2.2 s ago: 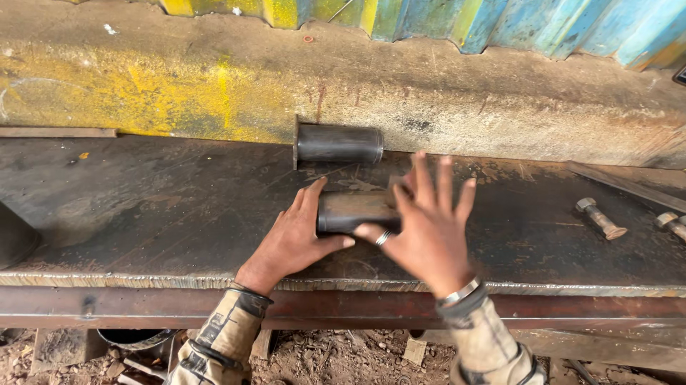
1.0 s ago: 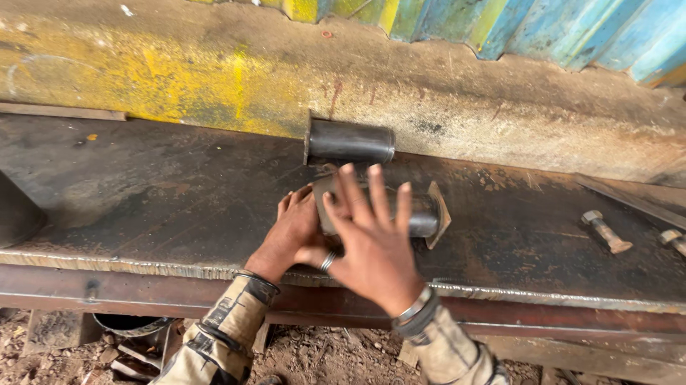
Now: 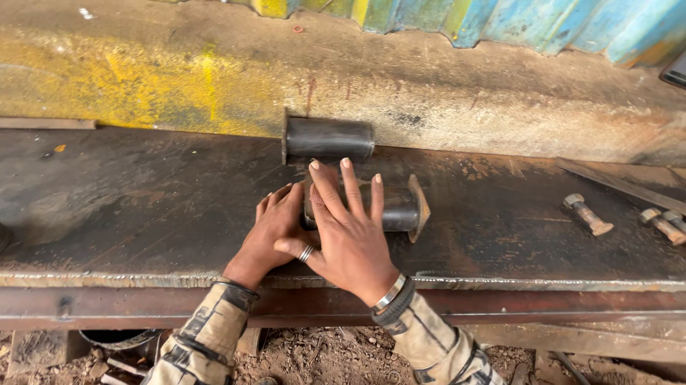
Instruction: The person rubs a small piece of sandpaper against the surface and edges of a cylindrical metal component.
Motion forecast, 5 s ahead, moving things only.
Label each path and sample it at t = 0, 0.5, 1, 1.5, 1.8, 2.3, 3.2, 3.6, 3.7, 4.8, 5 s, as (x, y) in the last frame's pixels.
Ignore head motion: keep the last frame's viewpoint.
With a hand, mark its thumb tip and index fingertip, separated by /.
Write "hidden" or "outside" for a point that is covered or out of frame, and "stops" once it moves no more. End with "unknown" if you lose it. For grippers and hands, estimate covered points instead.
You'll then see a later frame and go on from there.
piece of sandpaper: (319, 197) (317, 192) (312, 192) (358, 192) (359, 194) (350, 205) (351, 213) (351, 213) (352, 212) (340, 197) (339, 186)
dark metal cylinder with flange: (364, 209) (362, 209) (363, 209) (358, 211) (359, 219) (359, 211) (365, 211) (365, 211) (366, 211) (354, 220) (353, 220)
left hand: (322, 233)/(311, 183) (325, 240)/(310, 176) (323, 239)/(315, 190) (342, 231)/(347, 206) (350, 232)/(334, 201) (333, 214)/(316, 183) (336, 215)/(324, 180) (336, 215)/(323, 181) (336, 215)/(323, 181) (336, 219)/(315, 176) (317, 188)/(307, 186)
right hand: (282, 252)/(316, 185) (281, 261)/(312, 199) (279, 257)/(302, 188) (345, 247)/(356, 202) (363, 240)/(373, 200) (349, 232)/(358, 223) (355, 233)/(368, 229) (354, 234)/(367, 230) (355, 234)/(367, 230) (360, 229)/(360, 208) (347, 237)/(354, 196)

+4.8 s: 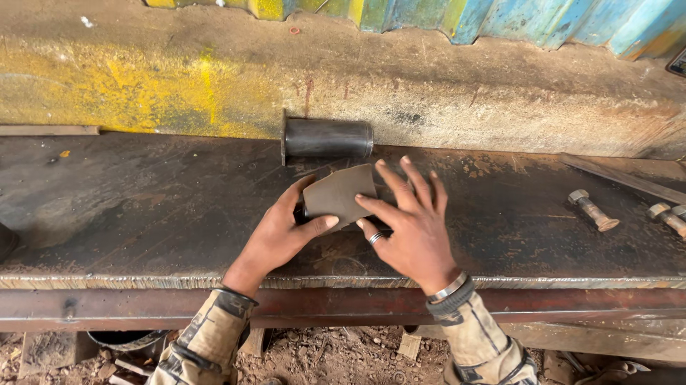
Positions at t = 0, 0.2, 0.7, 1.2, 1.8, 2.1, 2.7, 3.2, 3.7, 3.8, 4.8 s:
piece of sandpaper: (340, 195) (339, 184) (334, 177) (338, 178) (285, 152) (292, 150) (299, 174) (302, 160) (298, 165) (292, 152) (300, 154)
dark metal cylinder with flange: (354, 218) (353, 218) (360, 208) (356, 210) (356, 205) (358, 206) stops
left hand: (335, 217)/(315, 174) (317, 186)/(308, 184) (316, 180)/(304, 193) (322, 182)/(311, 180) (271, 166)/(278, 166) (294, 179)/(291, 170) (316, 201)/(307, 200) (310, 181)/(289, 194) (314, 194)/(303, 186) (305, 182)/(293, 177) (313, 178)/(301, 181)
right hand: (360, 227)/(360, 205) (347, 235)/(354, 194) (333, 237)/(331, 190) (333, 233)/(333, 195) (357, 226)/(363, 202) (386, 209)/(391, 196) (375, 216)/(380, 198) (372, 221)/(379, 194) stops

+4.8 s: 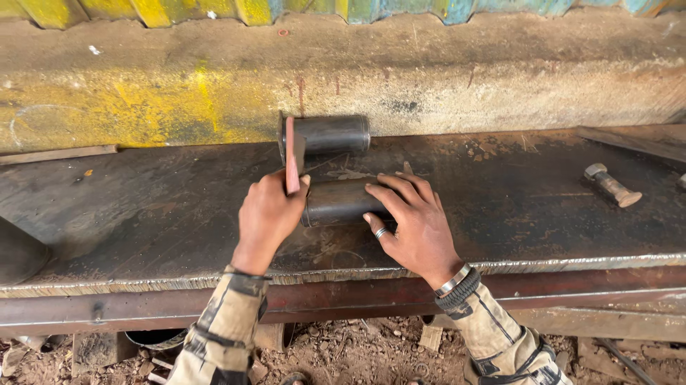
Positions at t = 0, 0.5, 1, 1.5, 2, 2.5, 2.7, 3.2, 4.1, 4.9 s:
piece of sandpaper: (294, 156) (293, 158) (284, 151) (286, 156) (284, 165) (366, 208) (402, 171) (395, 183) (375, 196) (351, 212)
dark metal cylinder with flange: (356, 200) (354, 201) (349, 203) (350, 198) (354, 197) (346, 198) (359, 201) (359, 201) (367, 195) (369, 191)
left hand: (307, 178)/(298, 182) (307, 182)/(297, 186) (304, 177)/(297, 184) (308, 181)/(296, 183) (311, 180)/(288, 173) (362, 220)/(361, 237) (324, 191)/(325, 205) (348, 224)/(323, 173) (363, 211)/(325, 182) (336, 217)/(321, 175)
right hand: (369, 219)/(371, 188) (368, 219)/(371, 187) (367, 220)/(368, 187) (369, 218)/(372, 185) (374, 218)/(375, 184) (390, 226)/(374, 191) (419, 200)/(411, 179) (406, 207)/(401, 191) (375, 233)/(370, 210) (362, 209)/(403, 150)

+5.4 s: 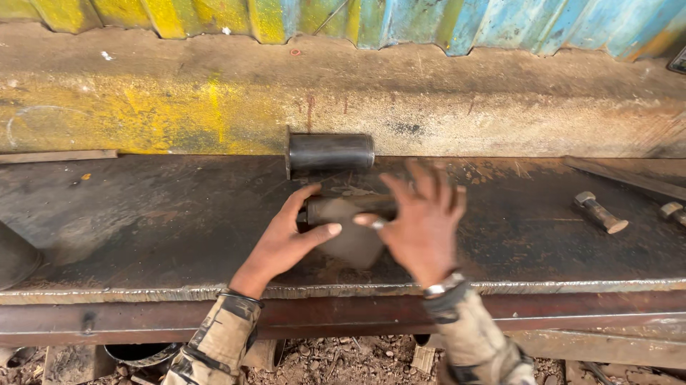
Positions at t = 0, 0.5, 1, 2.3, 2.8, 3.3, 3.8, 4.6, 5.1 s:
piece of sandpaper: (348, 233) (319, 218) (302, 204) (327, 207) (323, 206) (325, 205) (328, 206) (321, 211) (327, 216)
left hand: (337, 229)/(319, 187) (328, 245)/(316, 188) (320, 238)/(318, 220) (322, 212)/(313, 203) (324, 211)/(323, 199) (327, 209)/(323, 199) (328, 212)/(323, 198) (330, 217)/(321, 199) (331, 222)/(325, 201)
right hand: (355, 223)/(388, 175) (334, 206)/(324, 186) (297, 240)/(318, 194) (322, 246)/(345, 180) (327, 223)/(346, 192) (330, 225)/(350, 191) (329, 228)/(349, 193) (323, 237)/(346, 206) (324, 240)/(345, 204)

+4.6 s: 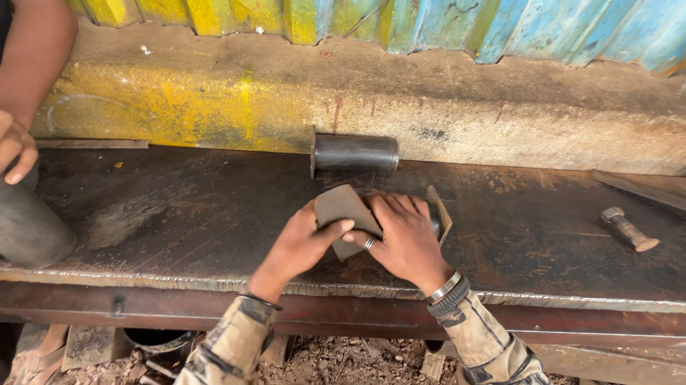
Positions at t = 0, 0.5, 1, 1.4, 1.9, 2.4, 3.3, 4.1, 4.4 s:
piece of sandpaper: (346, 214) (351, 219) (408, 169) (376, 207) (346, 221) (337, 214) (329, 221) (319, 239) (318, 242)
left hand: (356, 220)/(347, 202) (355, 225)/(350, 204) (329, 194)/(345, 198) (310, 184)/(341, 193) (345, 218)/(352, 201) (342, 231)/(347, 207) (295, 182)/(328, 204) (276, 175)/(327, 188) (282, 179)/(323, 189)
right hand: (347, 239)/(370, 210) (348, 243)/(370, 208) (423, 174)/(418, 181) (393, 211)/(399, 197) (347, 217)/(361, 193) (342, 209)/(371, 201) (339, 209)/(364, 199) (330, 226)/(359, 205) (328, 231)/(357, 207)

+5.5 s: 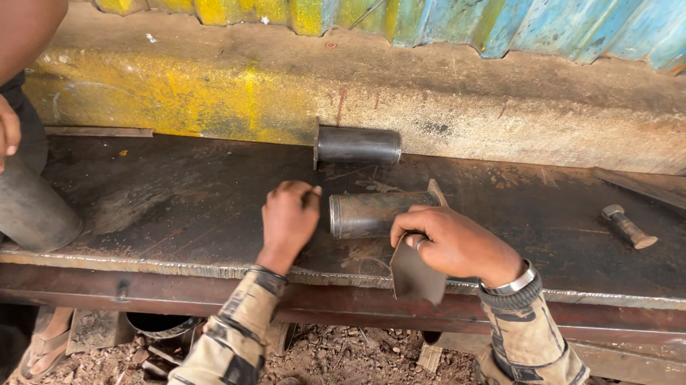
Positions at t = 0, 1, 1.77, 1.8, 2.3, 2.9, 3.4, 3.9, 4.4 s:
piece of sandpaper: (417, 271) (482, 242) (469, 236) (468, 236) (468, 238) (477, 240) (456, 242) (425, 232) (389, 231)
left hand: (316, 187)/(311, 191) (313, 188)/(310, 186) (355, 200)/(340, 193) (353, 190)/(342, 191) (324, 174)/(332, 196) (328, 192)/(314, 207) (366, 210)/(360, 197) (338, 194)/(336, 200) (339, 193)/(339, 200)
right hand: (414, 244)/(399, 244) (460, 215)/(470, 204) (455, 209)/(453, 196) (454, 209)/(452, 195) (459, 213)/(456, 199) (468, 211)/(465, 197) (447, 223)/(439, 198) (413, 210)/(410, 183) (379, 220)/(396, 196)

